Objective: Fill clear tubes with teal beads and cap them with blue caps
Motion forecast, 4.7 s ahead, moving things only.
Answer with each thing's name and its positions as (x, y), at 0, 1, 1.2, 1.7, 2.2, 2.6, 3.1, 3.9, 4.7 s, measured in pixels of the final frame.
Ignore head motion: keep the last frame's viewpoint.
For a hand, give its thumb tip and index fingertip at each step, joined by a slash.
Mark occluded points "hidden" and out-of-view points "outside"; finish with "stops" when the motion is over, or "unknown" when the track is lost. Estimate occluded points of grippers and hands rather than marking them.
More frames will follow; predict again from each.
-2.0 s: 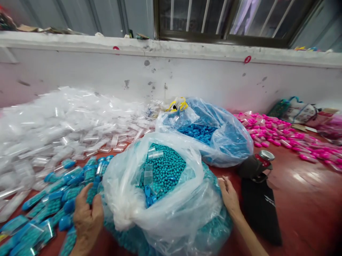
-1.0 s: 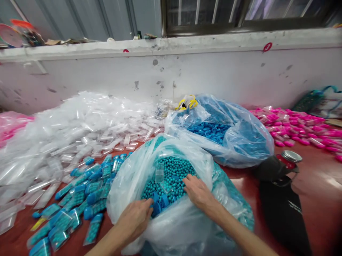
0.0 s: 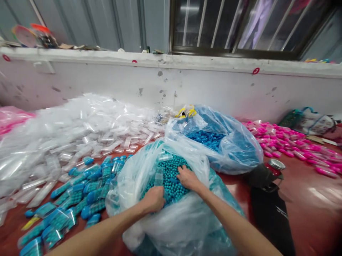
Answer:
left hand: (163, 200)/(163, 198) (164, 184)/(164, 186) (164, 185)/(165, 182) (169, 187)/(169, 180) (167, 185)/(167, 178) (166, 184)/(165, 175) (168, 186)/(168, 179) (166, 184)/(167, 179) (153, 182)/(162, 176)
right hand: (179, 175)/(178, 173) (174, 181)/(176, 179) (175, 176)/(176, 174) (169, 181)/(164, 182) (169, 183)/(163, 186) (169, 182)/(164, 183) (171, 179)/(170, 175) (157, 199)/(159, 175) (166, 201)/(164, 198)

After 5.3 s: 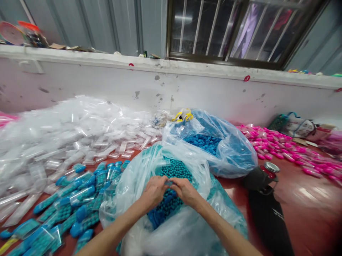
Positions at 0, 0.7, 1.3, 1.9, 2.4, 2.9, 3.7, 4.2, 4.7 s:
clear plastic tube: (168, 183) (169, 181) (165, 183) hidden hidden (167, 190) (167, 194) stops
left hand: (166, 187)/(169, 185) (167, 184)/(171, 182) (168, 185)/(171, 179) (165, 200)/(164, 202) unknown
right hand: (172, 187)/(167, 185) (174, 178)/(175, 184) (175, 183)/(172, 178) (181, 182)/(180, 179) (178, 186)/(176, 183) (177, 180)/(172, 175) (175, 182)/(171, 185) (172, 190)/(169, 197) (174, 183)/(170, 176)

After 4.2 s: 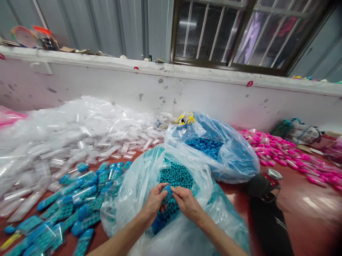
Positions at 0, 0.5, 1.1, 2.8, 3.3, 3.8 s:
translucent plastic bag of teal beads: (174, 203) (174, 203) (174, 203) (173, 210) (179, 214) (175, 213)
left hand: (171, 189)/(170, 185) (171, 187)/(169, 180) (171, 187)/(171, 182) (166, 200)/(169, 201) (149, 255)/(162, 231) (151, 251)/(161, 244)
right hand: (174, 193)/(170, 199) (175, 186)/(171, 179) (164, 204)/(167, 184) outside (182, 237)/(176, 240) (154, 235)/(151, 233)

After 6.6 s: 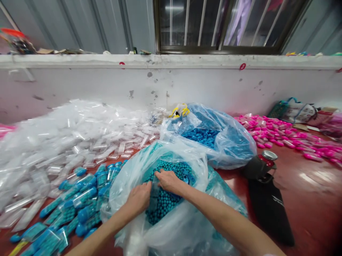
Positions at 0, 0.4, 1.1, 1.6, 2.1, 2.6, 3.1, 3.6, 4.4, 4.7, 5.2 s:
clear plastic tube: (155, 188) (157, 179) (164, 175) (166, 183) (168, 192) (165, 190) (165, 189) (165, 191) stops
blue tube cap: hidden hidden hidden hidden hidden (176, 176) (169, 180) (171, 183) stops
left hand: (149, 192)/(152, 189) (156, 190)/(156, 174) (157, 179)/(156, 165) (159, 213)/(162, 210) (173, 187)/(172, 185) (170, 184)/(167, 184) (169, 182)/(170, 180) (171, 187)/(169, 176) stops
right hand: (159, 185)/(156, 178) (161, 180)/(157, 176) (171, 176)/(167, 169) (173, 193)/(172, 191) (184, 181)/(175, 173) (177, 180)/(173, 175) (174, 179)/(172, 180) (172, 182)/(178, 185) (170, 186)/(173, 187) (171, 184)/(170, 187) (170, 185)/(176, 192)

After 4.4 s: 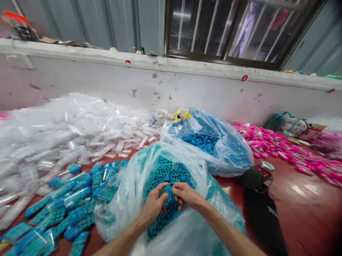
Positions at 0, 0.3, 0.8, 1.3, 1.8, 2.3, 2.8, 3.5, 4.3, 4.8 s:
clear plastic tube: (166, 200) (165, 199) (165, 199) (163, 199) (162, 200) (165, 198) (161, 190) hidden hidden hidden
blue tube cap: (169, 191) (168, 189) (168, 188) (165, 189) (165, 190) (165, 187) (162, 181) hidden hidden hidden
left hand: (169, 194)/(169, 184) (169, 191)/(167, 182) (170, 193)/(169, 182) (169, 191)/(167, 184) (168, 192)/(166, 186) (168, 191)/(168, 183) (161, 183)/(160, 176) (155, 207)/(162, 193) (171, 193)/(168, 194) (171, 190)/(166, 192)
right hand: (170, 191)/(173, 192) (171, 189)/(170, 192) (171, 190)/(176, 197) (168, 194)/(170, 198) (172, 188)/(168, 180) (161, 208)/(165, 181) (160, 199)/(164, 174) (163, 203)/(158, 203) (178, 181)/(176, 176) (180, 188)/(178, 189)

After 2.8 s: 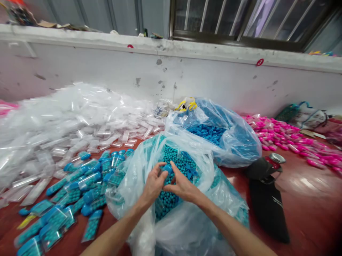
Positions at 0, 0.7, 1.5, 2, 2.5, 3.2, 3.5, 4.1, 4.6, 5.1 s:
clear plastic tube: hidden (164, 188) (168, 188) (166, 186) (168, 181) (167, 183) (167, 184) (168, 182) (166, 181) hidden
blue tube cap: hidden hidden hidden hidden (172, 173) (169, 175) (171, 175) (168, 172) (164, 171) hidden
left hand: (166, 171)/(166, 165) (161, 193)/(167, 181) (175, 181)/(173, 182) (176, 178)/(171, 180) (173, 177)/(171, 177) (172, 175)/(171, 170) (172, 175)/(171, 171) (172, 173)/(171, 166) (167, 171)/(167, 168) (130, 168)/(131, 161)
right hand: (166, 186)/(170, 164) (168, 190)/(163, 190) (183, 170)/(181, 166) (185, 177)/(182, 177) (176, 174)/(172, 171) (175, 177)/(171, 181) (177, 177)/(173, 172) (165, 194)/(167, 168) (163, 190)/(165, 168) (170, 197)/(170, 197)

